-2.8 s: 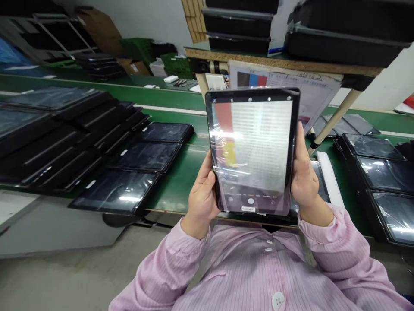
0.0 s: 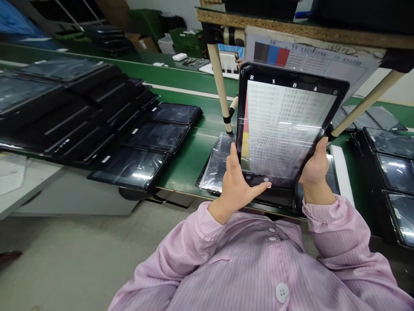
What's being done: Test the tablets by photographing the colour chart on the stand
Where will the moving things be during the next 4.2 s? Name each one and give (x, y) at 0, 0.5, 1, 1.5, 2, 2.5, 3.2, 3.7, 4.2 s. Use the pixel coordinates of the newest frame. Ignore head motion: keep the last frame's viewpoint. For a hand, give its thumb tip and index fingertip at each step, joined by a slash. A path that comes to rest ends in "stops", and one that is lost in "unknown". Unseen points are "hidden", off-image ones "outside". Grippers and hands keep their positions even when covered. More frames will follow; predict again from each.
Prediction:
black tablet with white label: (287, 128) (272, 148) (266, 171) (270, 173) stops
black tablet with white label: (327, 179) (327, 179) (327, 179) (334, 185) (331, 191) (286, 133) (286, 131) (297, 146) (347, 179)
left hand: (271, 184)/(233, 142) (232, 158)/(226, 138) (250, 159)/(247, 152) (288, 216)/(288, 219) (282, 205)/(289, 197) (250, 176)/(236, 146) (269, 183)/(232, 147) (243, 161)/(241, 145) (302, 177)/(296, 168)
right hand: (325, 135)/(300, 120) (326, 146)/(333, 97) (333, 149)/(330, 145) (351, 152)/(339, 159) unknown

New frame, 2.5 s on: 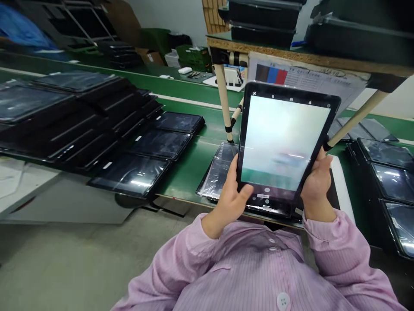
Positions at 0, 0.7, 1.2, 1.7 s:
black tablet with white label: (285, 147) (284, 144) (296, 157) (343, 188)
left hand: (250, 185)/(238, 155) (269, 191)/(234, 157) (244, 170)/(242, 154) (300, 186)/(294, 176)
right hand: (330, 154)/(308, 138) (317, 149)/(288, 138) (340, 164)/(334, 128) (362, 172)/(342, 161)

